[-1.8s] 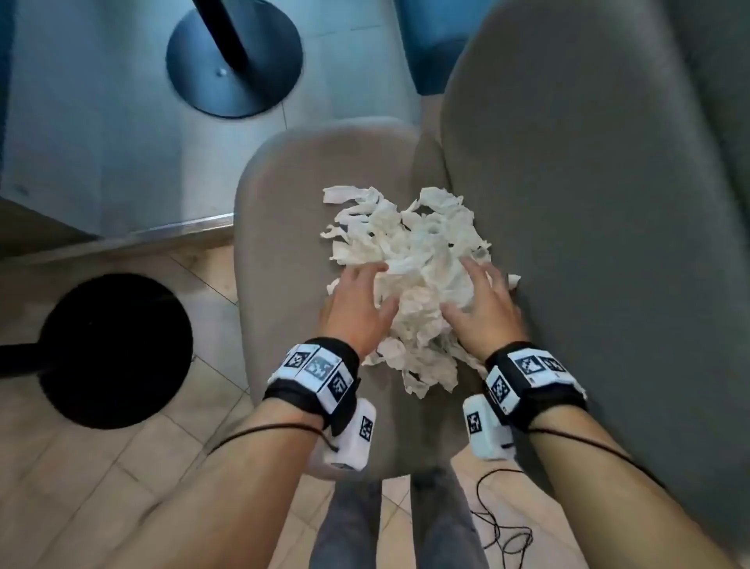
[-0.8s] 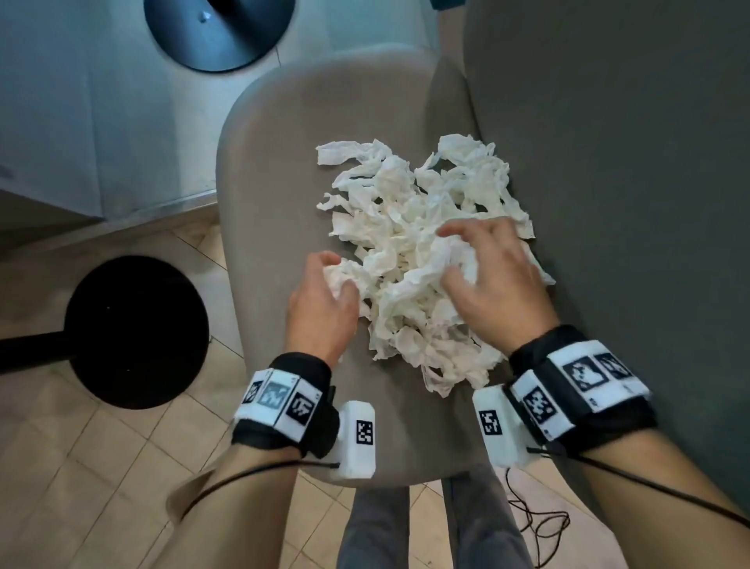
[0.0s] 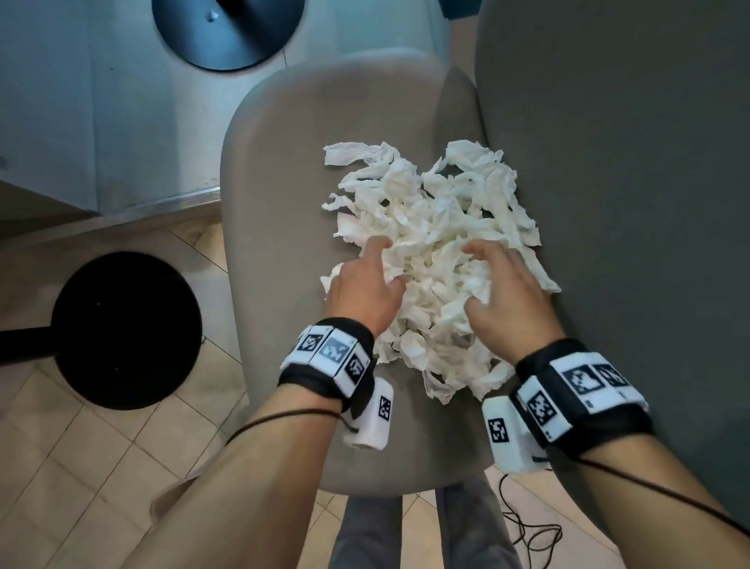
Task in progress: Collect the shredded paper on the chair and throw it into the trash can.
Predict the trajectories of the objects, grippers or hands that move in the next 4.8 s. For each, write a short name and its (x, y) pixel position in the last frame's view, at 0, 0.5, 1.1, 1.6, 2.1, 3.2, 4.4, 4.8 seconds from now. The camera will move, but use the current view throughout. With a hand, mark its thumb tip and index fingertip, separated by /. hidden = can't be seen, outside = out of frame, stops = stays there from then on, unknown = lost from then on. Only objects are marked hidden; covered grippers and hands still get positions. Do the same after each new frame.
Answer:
handful of white shredded paper: (333, 282) (313, 313) (351, 303) (322, 348) (311, 431) (217, 543) (239, 480) (239, 480)
handful of white shredded paper: (480, 279) (519, 300) (482, 311) (461, 295) (372, 368) (221, 538) (234, 483) (234, 483)
left hand: (404, 271)/(394, 247) (311, 286)/(309, 289) (330, 274)/(326, 278) (279, 323)/(268, 324) (253, 475)/(209, 466) outside unknown
right hand: (478, 300)/(465, 250) (501, 286)/(519, 303) (438, 286)/(449, 312) (435, 319)/(424, 304) (295, 372)/(286, 380) outside unknown

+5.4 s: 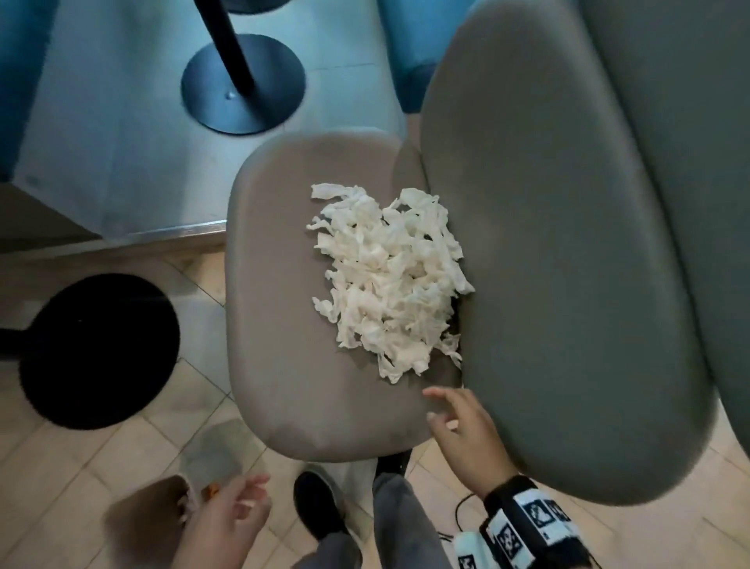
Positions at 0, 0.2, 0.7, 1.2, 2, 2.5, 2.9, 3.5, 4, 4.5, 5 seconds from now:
handful of white shredded paper: hidden hidden (358, 299) (314, 260) (350, 332) (321, 315) (301, 348) (272, 422) outside outside outside
handful of white shredded paper: hidden hidden (420, 297) (448, 298) (418, 346) (417, 359) (399, 363) (369, 371) (234, 505) outside (139, 559)
left hand: (287, 506)/(291, 485) (333, 382)/(334, 355) (355, 309)/(360, 292) (321, 266)/(317, 281) (351, 339)/(346, 336) (307, 321)/(312, 328) (284, 366)/(314, 349) (290, 432)/(293, 418) (211, 554)/(222, 566) outside outside
right hand: (429, 416)/(419, 396) (425, 347)/(424, 317) (417, 311)/(422, 287) (444, 297)/(448, 321) (433, 342)/(428, 350) (427, 343)/(423, 337) (412, 352)/(411, 344) (361, 368)/(346, 332) (265, 456)/(243, 467) outside (138, 547)/(106, 546)

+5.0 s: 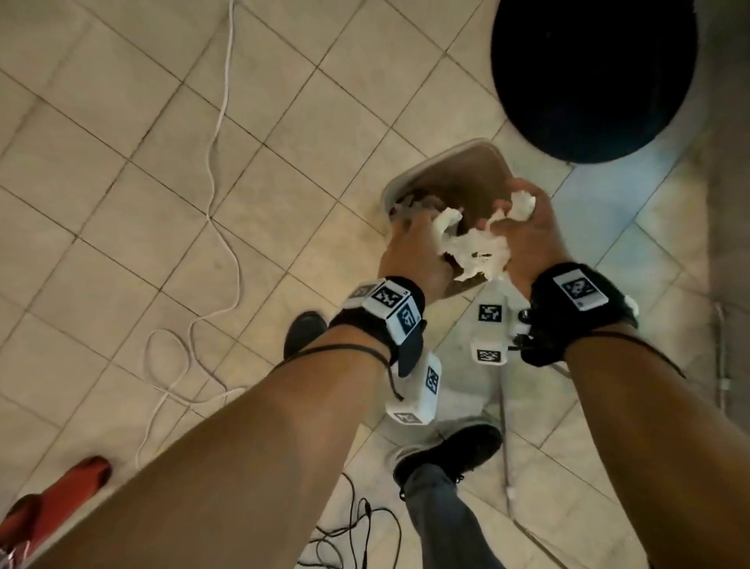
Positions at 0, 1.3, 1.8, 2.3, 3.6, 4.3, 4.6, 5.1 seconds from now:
handful of white shredded paper: (446, 225) (499, 239) hidden hidden hidden hidden hidden hidden
handful of white shredded paper: (485, 244) (514, 255) hidden hidden hidden hidden hidden hidden

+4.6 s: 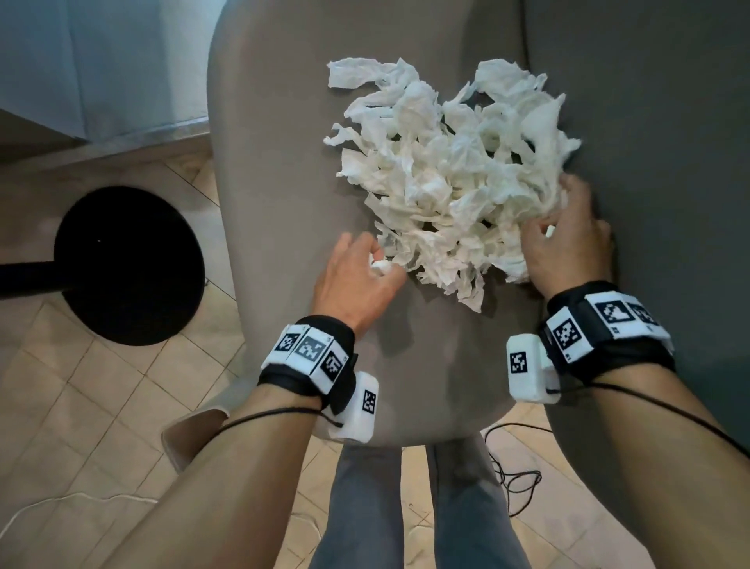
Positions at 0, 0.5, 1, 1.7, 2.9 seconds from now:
handful of white shredded paper: (380, 264) (402, 247) (336, 313) (301, 377) (273, 536)
handful of white shredded paper: (546, 223) (552, 224) (498, 269) (445, 282) (229, 532)
left hand: (397, 265)/(380, 267) (414, 250)/(398, 258) (311, 312)/(326, 302) (269, 387)/(261, 392) outside
right hand: (535, 217)/(562, 176) (536, 244)/(547, 265) (527, 264)/(529, 248) (441, 266)/(432, 252) outside/(179, 568)

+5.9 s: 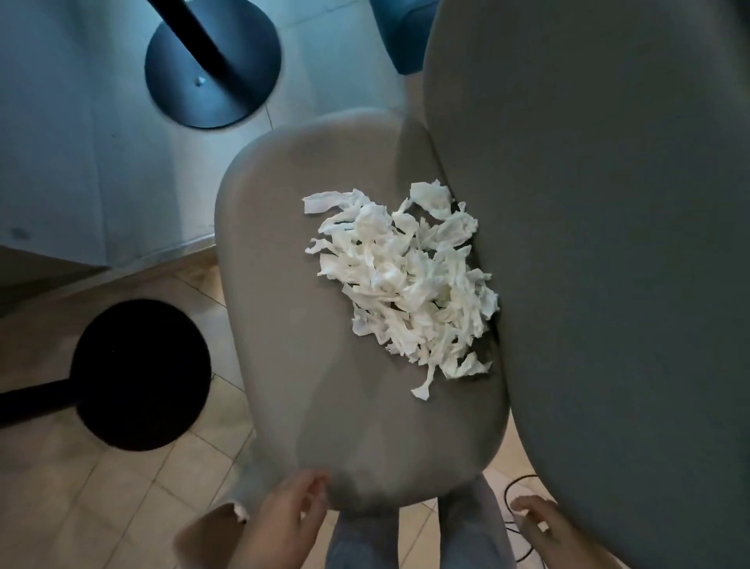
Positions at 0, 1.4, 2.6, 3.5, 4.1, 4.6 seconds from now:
handful of white shredded paper: (370, 317) (355, 306) (324, 352) (315, 376) (327, 414) (297, 446)
handful of white shredded paper: (457, 352) (477, 332) (471, 386) (472, 390) (459, 385) (426, 389)

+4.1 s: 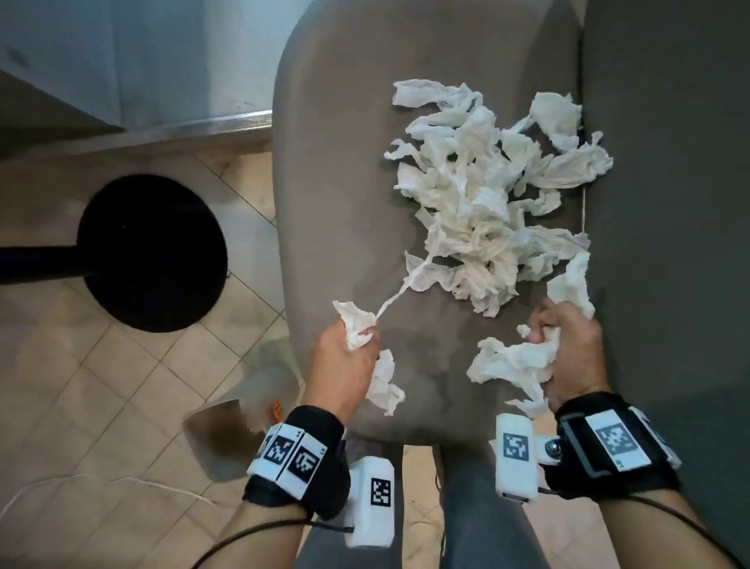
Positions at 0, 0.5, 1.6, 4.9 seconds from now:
handful of white shredded paper: (366, 343) (315, 398) outside hidden
handful of white shredded paper: (530, 346) (489, 358) outside hidden
left hand: (373, 328)/(375, 332) (340, 373)/(351, 386) outside unknown
right hand: (537, 315)/(538, 332) (493, 268)/(469, 284) outside unknown

